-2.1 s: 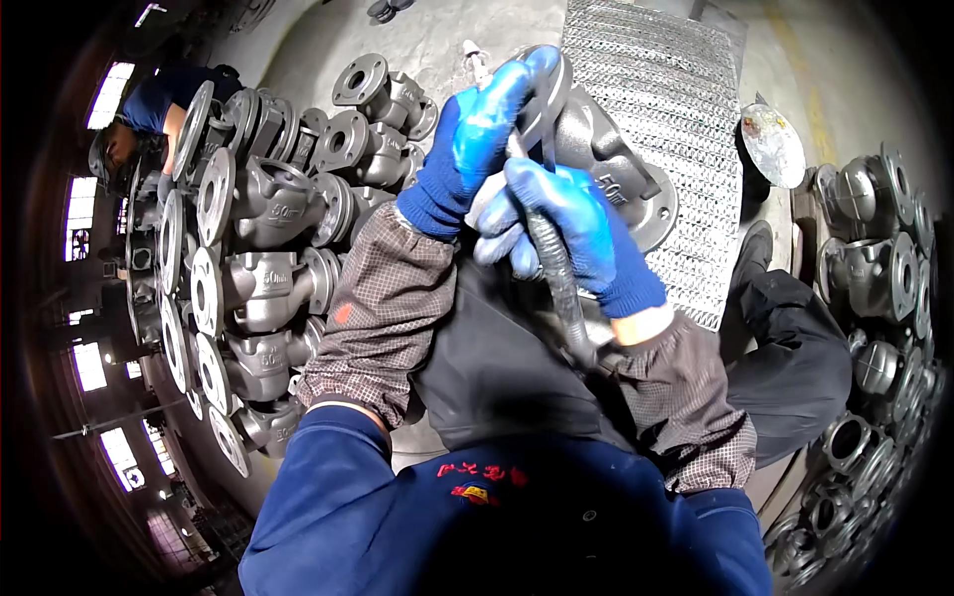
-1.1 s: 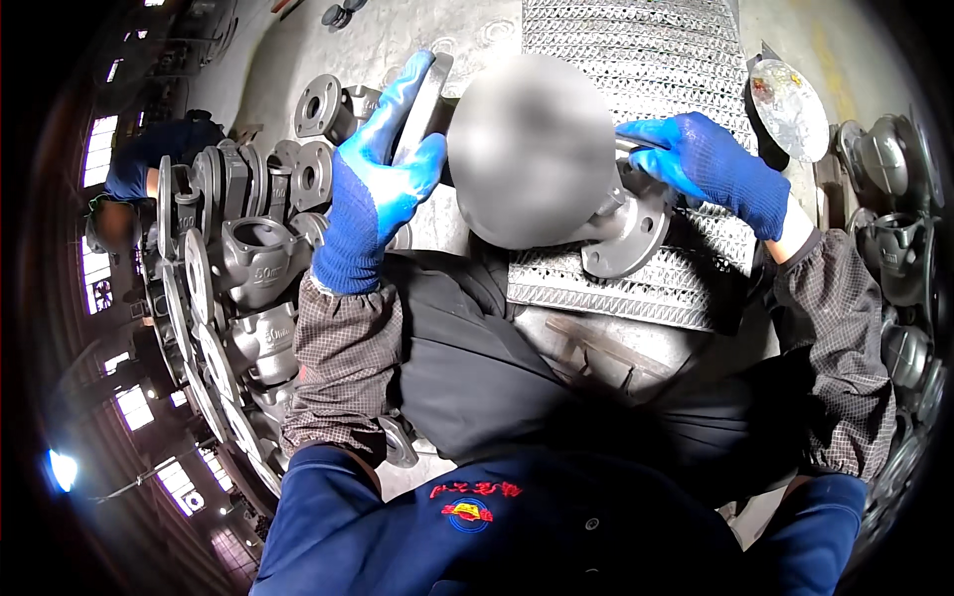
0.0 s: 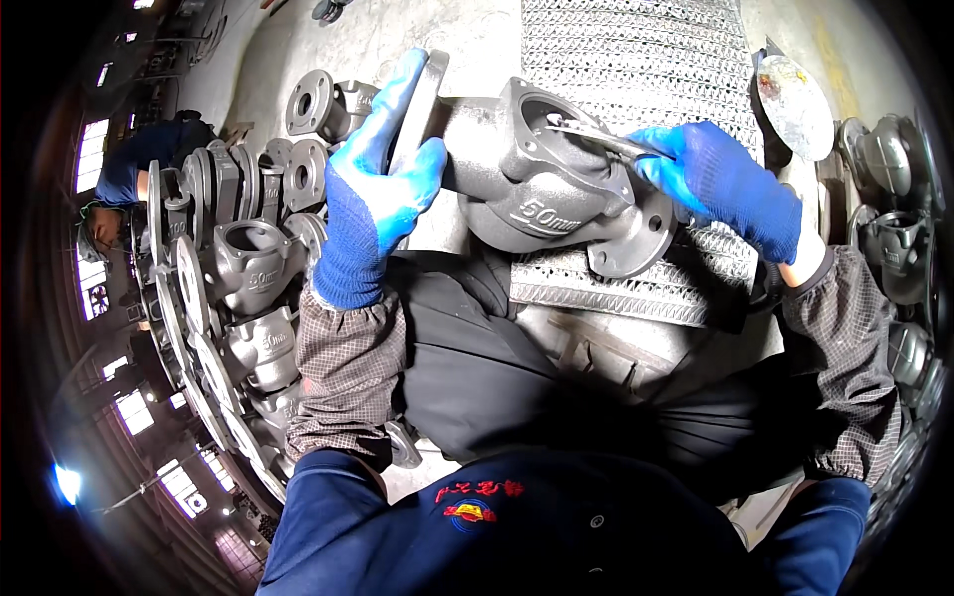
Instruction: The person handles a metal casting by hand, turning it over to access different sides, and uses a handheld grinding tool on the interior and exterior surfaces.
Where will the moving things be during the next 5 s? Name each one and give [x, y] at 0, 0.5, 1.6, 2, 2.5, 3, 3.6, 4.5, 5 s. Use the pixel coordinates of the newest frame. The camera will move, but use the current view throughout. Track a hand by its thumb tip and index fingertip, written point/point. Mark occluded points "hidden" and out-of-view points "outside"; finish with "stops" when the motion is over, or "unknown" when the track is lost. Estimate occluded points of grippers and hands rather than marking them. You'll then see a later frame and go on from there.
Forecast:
grey cast metal valve body: [534, 173] [529, 173] [530, 175] [531, 197] [529, 191] [546, 175] [530, 192] [501, 206] [584, 187]
pencil grinder with ribbed hose: [616, 143] [612, 143] [623, 148] [719, 164] [696, 216] [677, 212] [688, 177] [662, 182] [481, 195]
thin flat metal scraper: [593, 137] [589, 137] hidden hidden hidden [681, 155] [716, 131] [635, 133] [504, 152]
left hand: [432, 146]/[414, 63] [428, 148]/[406, 67] [422, 153]/[403, 73] [413, 199]/[394, 107] [429, 183]/[395, 102] [457, 176]/[396, 106] [415, 181]/[399, 115] [375, 200]/[358, 147] [396, 162]/[450, 104]
right hand: [646, 165]/[634, 150] [639, 173]/[627, 156] [638, 164]/[628, 146] [728, 181]/[703, 165] [695, 207]/[683, 205] [684, 173]/[664, 176] [693, 151]/[666, 158] [665, 175]/[647, 173] [506, 268]/[481, 268]

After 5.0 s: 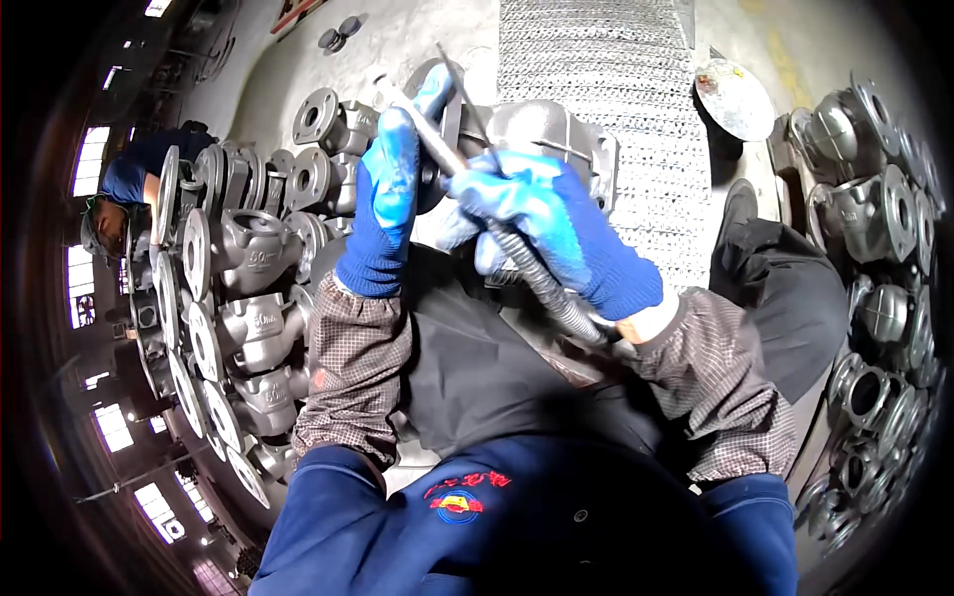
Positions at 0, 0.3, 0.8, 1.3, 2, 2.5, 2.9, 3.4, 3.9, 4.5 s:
grey cast metal valve body: [529, 142] [530, 151] [524, 155] [505, 153] [497, 152] [506, 154] [508, 154] [502, 157] [510, 155] [490, 149]
pencil grinder with ribbed hose: [455, 167] [451, 198] [626, 137] [664, 110] [689, 140] [678, 118] stops
thin flat metal scraper: [468, 107] [440, 141] hidden hidden [705, 124] [739, 147] [736, 155] [733, 151] [735, 148] [586, 147]
left hand: [396, 114]/[434, 91] [405, 119]/[443, 84] [458, 122]/[439, 74] [444, 133]/[414, 78] [417, 137]/[393, 84] [402, 141]/[389, 80] [400, 142]/[387, 82] [392, 145]/[380, 84] [398, 142]/[386, 81] [410, 133]/[392, 84]
right hand: [469, 184]/[451, 200] [447, 186]/[427, 245] [639, 175]/[648, 170] [671, 111]/[685, 105] [713, 160]/[699, 150] [749, 161]/[743, 146] [742, 164]/[734, 152] [742, 162]/[737, 150] [743, 156]/[741, 144] [622, 180]/[603, 149]

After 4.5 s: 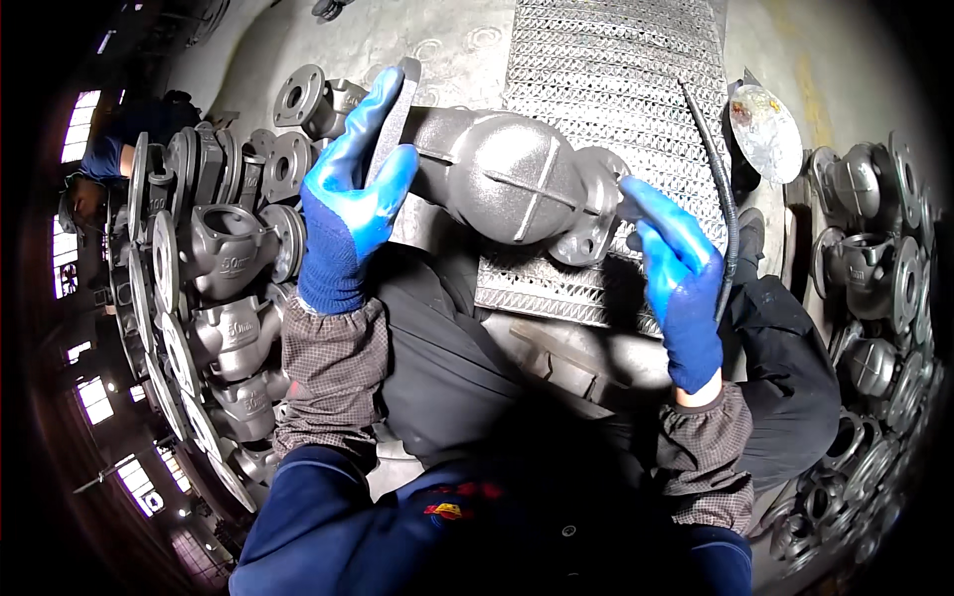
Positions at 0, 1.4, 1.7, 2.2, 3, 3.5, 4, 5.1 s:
thin flat metal scraper: [617, 182] [593, 187] [594, 191] [590, 195] [590, 186] [618, 175] [584, 190] [584, 199]
right hand: [651, 227]/[637, 188] [609, 223]/[609, 188] [612, 226]/[612, 189] [609, 229]/[608, 192] [612, 219]/[610, 184] [651, 218]/[634, 176] [612, 228]/[601, 193] [605, 240]/[602, 202]

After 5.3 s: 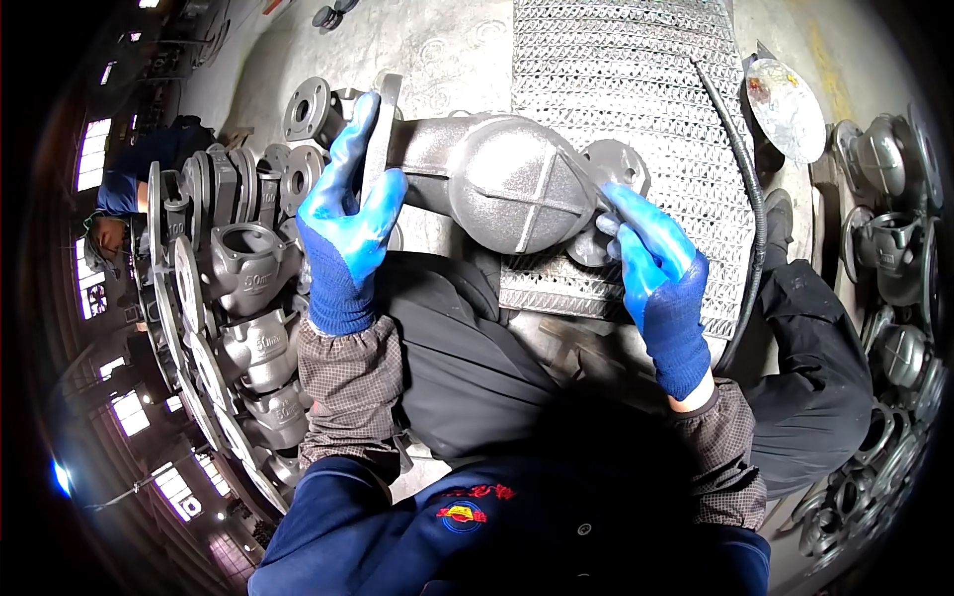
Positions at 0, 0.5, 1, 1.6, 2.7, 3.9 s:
grey cast metal valve body: [510, 182] [511, 182] [512, 182] [491, 183] [519, 190] [518, 189]
right hand: [626, 233]/[615, 194] [635, 227]/[619, 191] [636, 231]/[620, 189] [628, 224]/[607, 180] [657, 237]/[639, 183] unknown

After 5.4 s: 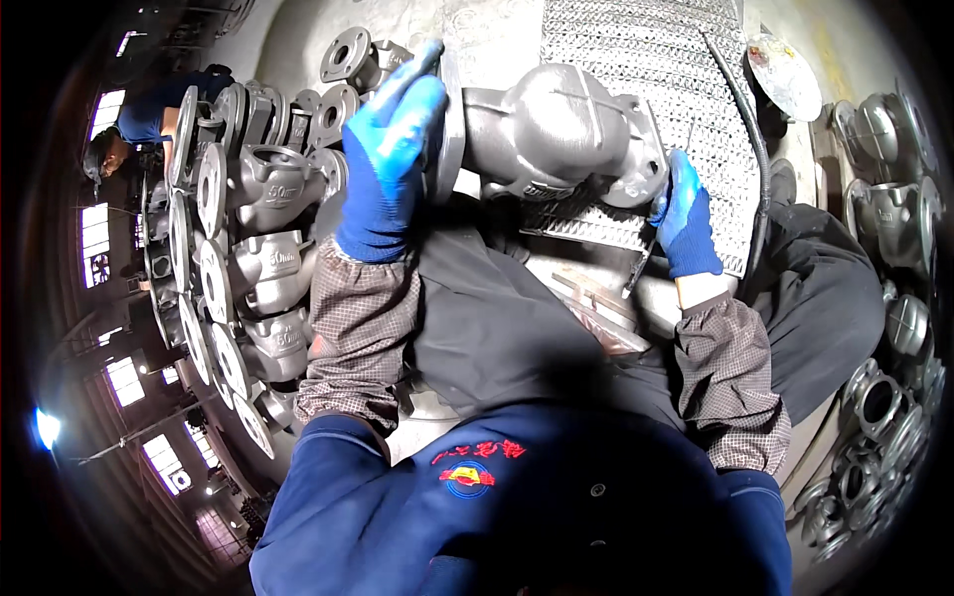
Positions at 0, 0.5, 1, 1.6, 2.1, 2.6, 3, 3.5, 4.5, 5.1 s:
grey cast metal valve body: [552, 134] [574, 107] [547, 109] [591, 99] [605, 114] [562, 154] [633, 136] [652, 109] [651, 113] [542, 132]
thin flat metal scraper: [660, 221] [669, 203] [673, 195] [763, 130] [699, 77] [673, 95] [742, 132] [779, 33] [799, 67] [673, 204]
left hand: [445, 97]/[443, 60] [535, 76]/[509, 14] [451, 67]/[436, 25] [587, 79]/[568, 3] [618, 192]/[645, 119] [511, 107]/[517, 95] [600, 64]/[605, 85] [458, 6]/[485, 17] [524, 48]/[554, 63] [418, 118]/[388, 67]
right hand: [682, 151]/[662, 174] [684, 147]/[663, 156] [686, 134]/[663, 149] [749, 28]/[718, 33] [680, 56]/[651, 52] [636, 72]/[611, 53] [782, 27]/[740, 9] [774, 69]/[755, 49] [782, 99]/[771, 87] [640, 140]/[637, 114]

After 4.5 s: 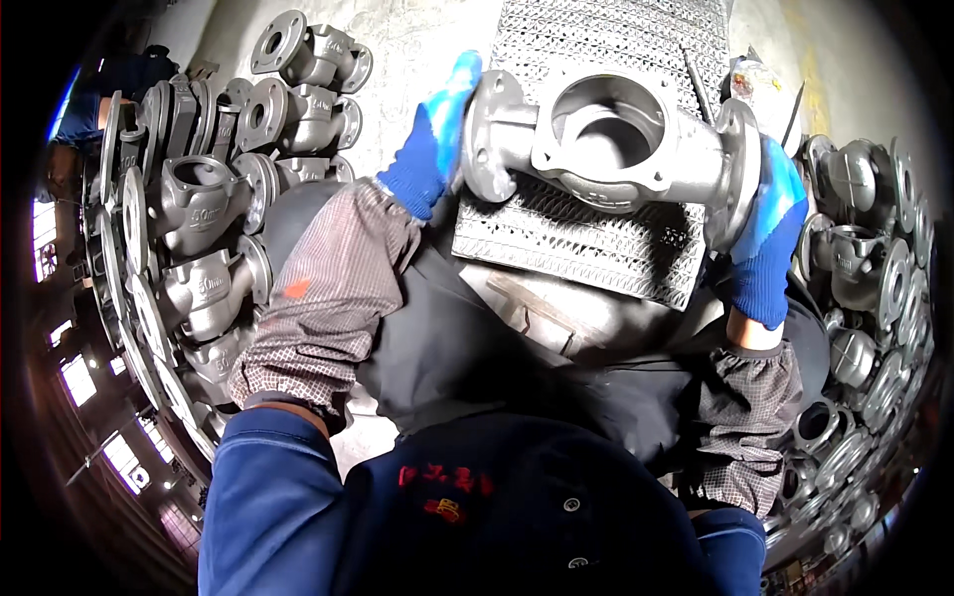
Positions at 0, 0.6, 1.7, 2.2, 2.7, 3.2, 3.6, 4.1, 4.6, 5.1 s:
grey cast metal valve body: [608, 146] [480, 162] [472, 195] [518, 162] [503, 138] [509, 150] [521, 143] [490, 152] [522, 148] [519, 134]
thin flat metal scraper: [792, 119] [618, 237] [581, 302] [637, 264] [606, 233] [600, 255] [631, 230] [608, 228] [643, 205] [604, 234]
left hand: [470, 57]/[504, 72] [338, 150]/[306, 90] [315, 169]/[315, 121] [383, 113]/[399, 58] [370, 85]/[385, 51] [373, 104]/[388, 64] [416, 86]/[416, 41] [359, 105]/[364, 57] [389, 98]/[396, 49] [408, 93]/[407, 37]
right hand: [763, 150]/[751, 130] [591, 166]/[592, 134] [571, 227]/[582, 200] [614, 159]/[602, 155] [637, 142]/[620, 128] [634, 146]/[614, 137] [641, 145]/[618, 135] [630, 147]/[613, 142] [635, 143]/[630, 133] [644, 149]/[622, 137]

